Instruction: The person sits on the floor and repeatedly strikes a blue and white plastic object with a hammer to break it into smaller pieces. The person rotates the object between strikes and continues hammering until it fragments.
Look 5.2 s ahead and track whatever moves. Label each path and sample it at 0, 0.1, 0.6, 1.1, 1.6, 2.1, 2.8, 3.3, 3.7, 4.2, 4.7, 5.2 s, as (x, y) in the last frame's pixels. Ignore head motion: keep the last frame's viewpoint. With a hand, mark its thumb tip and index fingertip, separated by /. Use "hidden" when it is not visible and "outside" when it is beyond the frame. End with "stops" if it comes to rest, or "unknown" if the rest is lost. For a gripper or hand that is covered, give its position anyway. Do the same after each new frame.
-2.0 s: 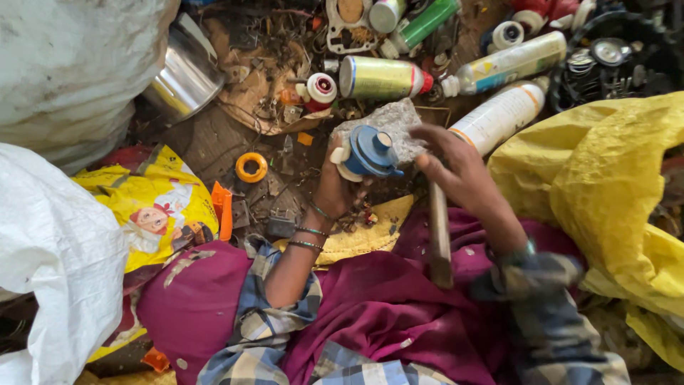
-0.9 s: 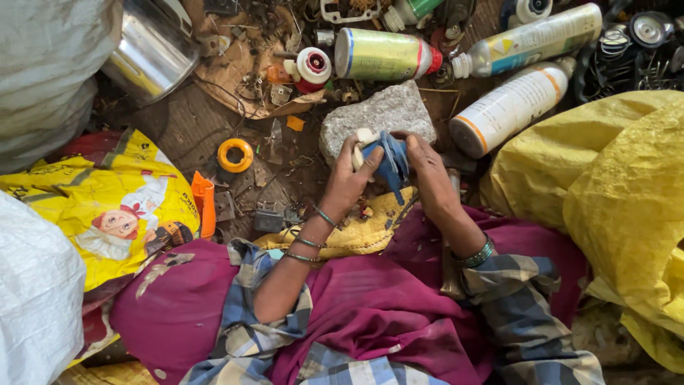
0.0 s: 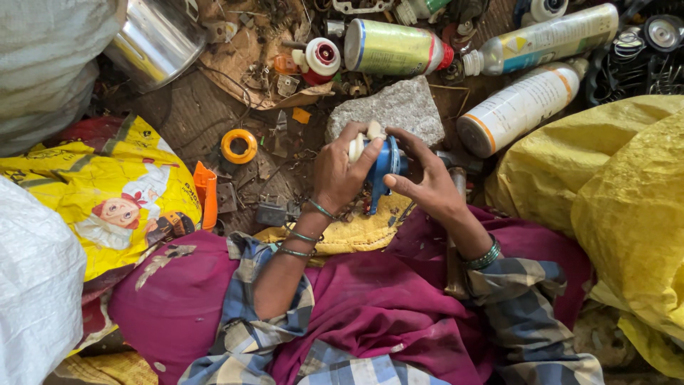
blue and white gas regulator: (381, 160) (381, 160) (375, 161) (371, 160) (375, 160) (369, 153) (396, 143) (380, 137) (385, 137) (388, 131) (380, 128) (374, 129)
left hand: (379, 140)/(373, 130) (380, 141)/(374, 131) (368, 133)/(369, 138) (358, 128)/(372, 136) (364, 130)/(375, 138) (350, 120)/(376, 132) (386, 144)/(381, 126) (358, 126)/(382, 145) (371, 129)/(371, 130) (383, 136)/(363, 120) (363, 125)/(358, 102) (380, 172)/(364, 101)
right hand: (386, 183)/(391, 130) (386, 184)/(392, 131) (386, 186)/(389, 132) (378, 192)/(389, 132) (383, 191)/(392, 135) (373, 192)/(394, 127) (439, 135)/(410, 138) (416, 145)/(409, 120) (400, 148)/(401, 124) (422, 136)/(410, 121) (413, 140)/(406, 120) (410, 141)/(400, 125)

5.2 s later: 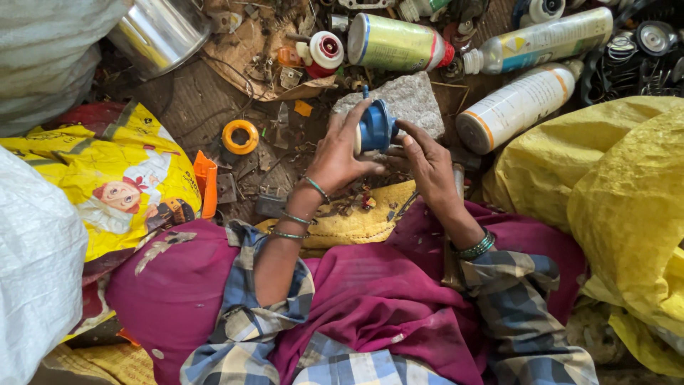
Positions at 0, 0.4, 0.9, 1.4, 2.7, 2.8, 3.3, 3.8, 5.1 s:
blue and white gas regulator: (374, 126) (365, 121) (373, 136) (371, 137) (377, 137) (375, 130) (377, 135) (382, 139) (383, 138)
hammer with wooden handle: (457, 203) (457, 203) (458, 223) (463, 214) (443, 230) (407, 229) (627, 247) (680, 371) (658, 313)
left hand: (378, 168)/(365, 98) (380, 159)/(352, 100) (377, 167)/(365, 111) (381, 172)/(361, 116) (383, 171)/(365, 117) stops
right hand: (408, 139)/(398, 123) (421, 135)/(412, 123) (470, 211)/(467, 197) (461, 197)/(451, 197) (422, 237)/(437, 212) (405, 238)/(422, 203) (478, 239)/(492, 220) (575, 312)/(649, 261) (612, 300)/(593, 257)

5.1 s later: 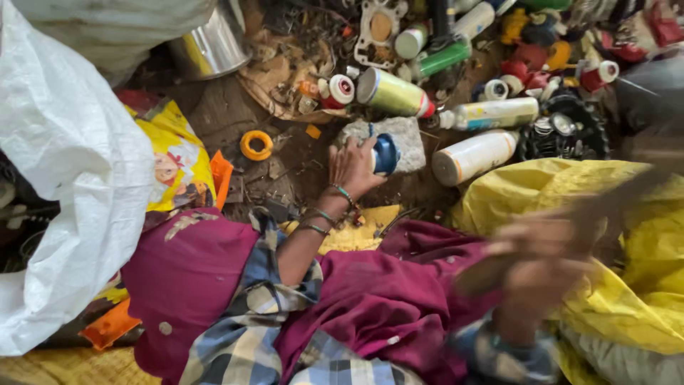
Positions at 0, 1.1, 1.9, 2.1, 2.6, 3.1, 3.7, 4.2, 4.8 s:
blue and white gas regulator: (384, 155) (382, 149) (376, 149) (374, 146) (383, 144) (408, 156) (420, 148) (400, 158) (389, 153)
hammer with wooden handle: (593, 209) (427, 195) (439, 197) (435, 221) (416, 238) stops
left hand: (382, 177)/(372, 136) (384, 174)/(373, 136) (368, 167)/(362, 134) (376, 167)/(359, 134) (386, 167)/(376, 125) (390, 168)/(411, 141) (398, 166)/(405, 125) (400, 154)/(392, 128) (384, 144)/(385, 124)
right hand: (562, 235)/(548, 213) (421, 217)/(427, 203) (424, 207)/(428, 203) (428, 218)/(424, 222) (405, 213)/(427, 219) (416, 173)/(405, 150) (401, 165)/(436, 132) (385, 177)/(419, 136) (410, 154)/(400, 146)

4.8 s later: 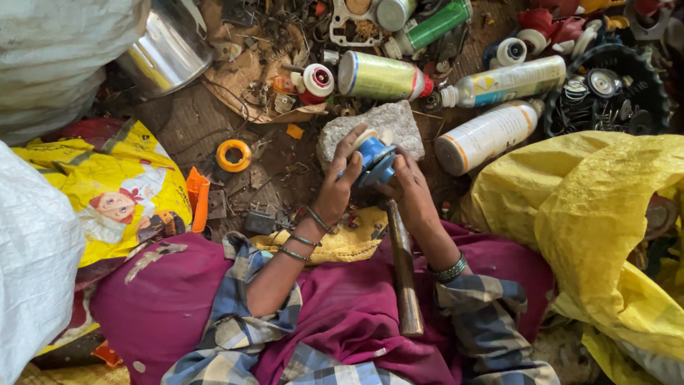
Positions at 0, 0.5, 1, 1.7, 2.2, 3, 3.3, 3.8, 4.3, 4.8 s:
blue and white gas regulator: (374, 159) (377, 157) (377, 157) (377, 164) (374, 155) (386, 160) (383, 159) (381, 160) (382, 161) (344, 146)
left hand: (361, 154)/(366, 127) (365, 161)/(371, 130) (362, 160)/(372, 129) (368, 162)/(373, 132) (356, 152)/(366, 123) (379, 154)/(370, 118) (377, 155)/(372, 126) (372, 152)/(371, 124) (382, 160)/(372, 125) (329, 124)/(330, 120)
right hand: (398, 159)/(393, 144) (383, 171)/(387, 150) (380, 173)/(382, 150) (368, 179)/(375, 157) (372, 180)/(393, 143) (373, 187)/(410, 136) (382, 182)/(406, 137) (380, 184)/(403, 139) (375, 188)/(401, 136) (438, 176)/(463, 138)

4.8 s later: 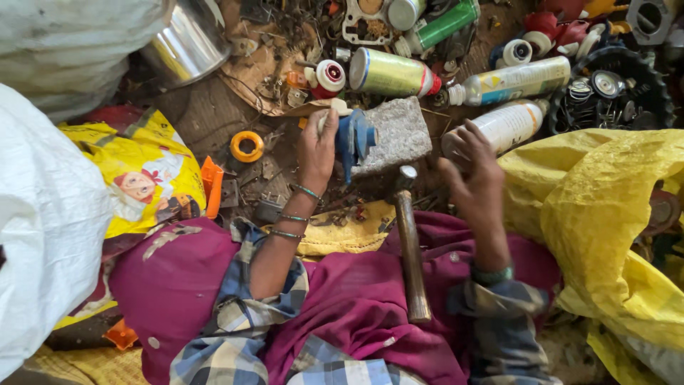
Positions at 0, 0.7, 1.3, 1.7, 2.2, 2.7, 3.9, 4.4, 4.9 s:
blue and white gas regulator: (349, 136) (360, 166) (360, 140) (369, 155) (378, 162) (376, 159) stops
hammer with wooden handle: (410, 242) (410, 242) (410, 241) (408, 245) (412, 259) (400, 237) (420, 233) (633, 250) (612, 227)
left hand: (335, 113)/(336, 111) (351, 149)/(347, 128) (353, 156)/(339, 122) (355, 170)/(350, 128) (360, 167)/(358, 146) (356, 155)/(356, 141) (357, 155)/(357, 148) (355, 151)/(354, 147) (354, 150)/(352, 143)
right hand: (440, 162)/(464, 125) (428, 186)/(435, 169) (413, 191)/(420, 195) (403, 217)/(394, 222) (402, 232)/(404, 227) (401, 226)/(413, 199) (432, 219)/(438, 196) (616, 237)/(581, 211) (562, 235)/(553, 229)

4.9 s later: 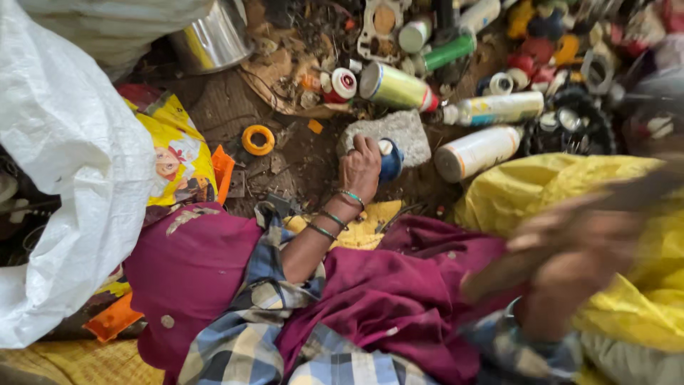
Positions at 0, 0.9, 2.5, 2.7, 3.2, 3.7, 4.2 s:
blue and white gas regulator: (388, 158) (385, 156) (385, 167) (386, 155) (388, 163) (389, 161) (386, 144)
hammer with wooden handle: (598, 209) (500, 192) (452, 218) (595, 220) (451, 209) (462, 212) (433, 229)
left hand: (366, 153)/(366, 146) (366, 149)/(366, 145) (367, 150)/(371, 136) (367, 151)/(370, 139) (366, 153)/(371, 139) (368, 165)/(370, 140) (356, 152)/(374, 115)
right hand: (553, 224)/(546, 219) (449, 195)/(444, 190) (456, 208)/(451, 208) (595, 240)/(558, 218) (447, 203)/(443, 201) (459, 190)/(451, 186) (432, 208)/(424, 213)

